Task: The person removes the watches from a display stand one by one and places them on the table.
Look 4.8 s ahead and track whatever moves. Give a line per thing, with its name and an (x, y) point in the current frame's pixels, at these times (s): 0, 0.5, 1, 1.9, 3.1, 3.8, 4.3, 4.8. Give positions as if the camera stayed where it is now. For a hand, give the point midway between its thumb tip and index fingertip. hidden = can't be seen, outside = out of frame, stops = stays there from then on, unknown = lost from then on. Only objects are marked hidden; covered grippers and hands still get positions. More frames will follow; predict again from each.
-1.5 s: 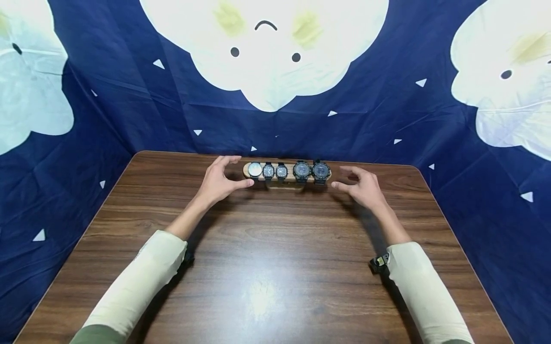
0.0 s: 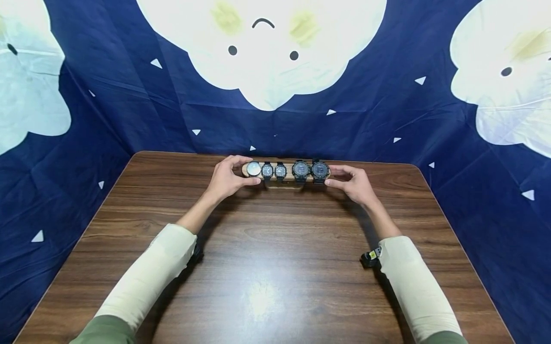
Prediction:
black round-faced analog watch: (254, 169) (253, 169) (250, 168) (242, 167) (234, 173) (235, 179) (238, 184) (242, 189)
left hand: (248, 171) (248, 170) (245, 170) (237, 169) (229, 175) (229, 181) (233, 187) (238, 193)

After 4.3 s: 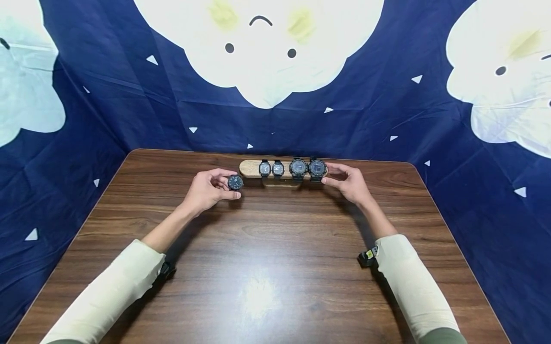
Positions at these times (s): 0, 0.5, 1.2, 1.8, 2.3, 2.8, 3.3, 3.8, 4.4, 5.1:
black round-faced analog watch: (235, 183) (239, 187) (249, 191) (256, 194) (263, 198) (269, 201) (276, 207) (281, 210) (285, 214) (290, 218)
left hand: (231, 186) (235, 191) (245, 195) (253, 197) (260, 201) (266, 204) (273, 211) (279, 215) (284, 220) (289, 223)

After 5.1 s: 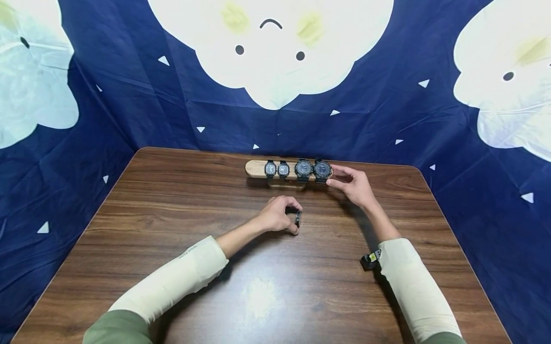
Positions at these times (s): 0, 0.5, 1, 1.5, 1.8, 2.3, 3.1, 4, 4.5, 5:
left hand: (293, 223) (294, 223) (295, 221) (292, 214) (288, 212) (283, 207) (271, 188) (262, 173) stops

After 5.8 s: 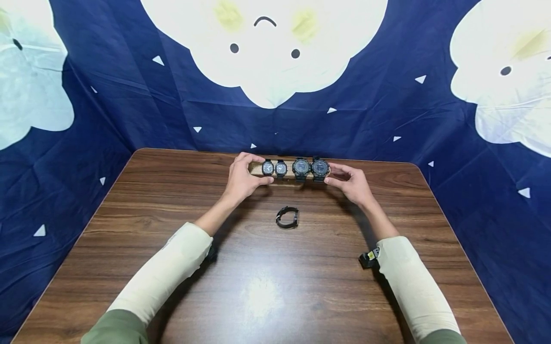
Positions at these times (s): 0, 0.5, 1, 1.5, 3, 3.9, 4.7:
black square-faced watch: (268, 167) (268, 167) (267, 167) (264, 166) (253, 162) (245, 160) (239, 162)
left hand: (261, 170) (262, 170) (261, 169) (258, 168) (246, 163) (237, 162) (232, 164)

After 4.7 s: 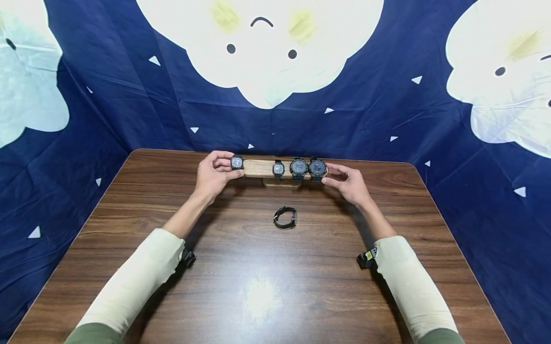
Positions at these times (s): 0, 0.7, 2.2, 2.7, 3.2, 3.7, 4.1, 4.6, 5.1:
black square-faced watch: (237, 162) (234, 166) (240, 182) (245, 188) (250, 195) (256, 203) (261, 208) (265, 214) (266, 217)
left hand: (230, 165) (228, 167) (234, 184) (239, 190) (244, 197) (249, 206) (254, 210) (258, 216) (258, 216)

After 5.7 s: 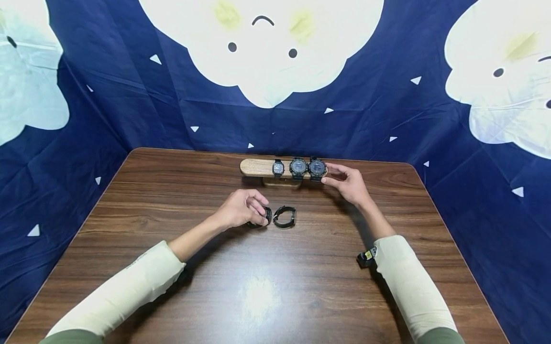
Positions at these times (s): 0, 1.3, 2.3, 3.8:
left hand: (260, 215) (261, 190) (264, 177) (267, 170)

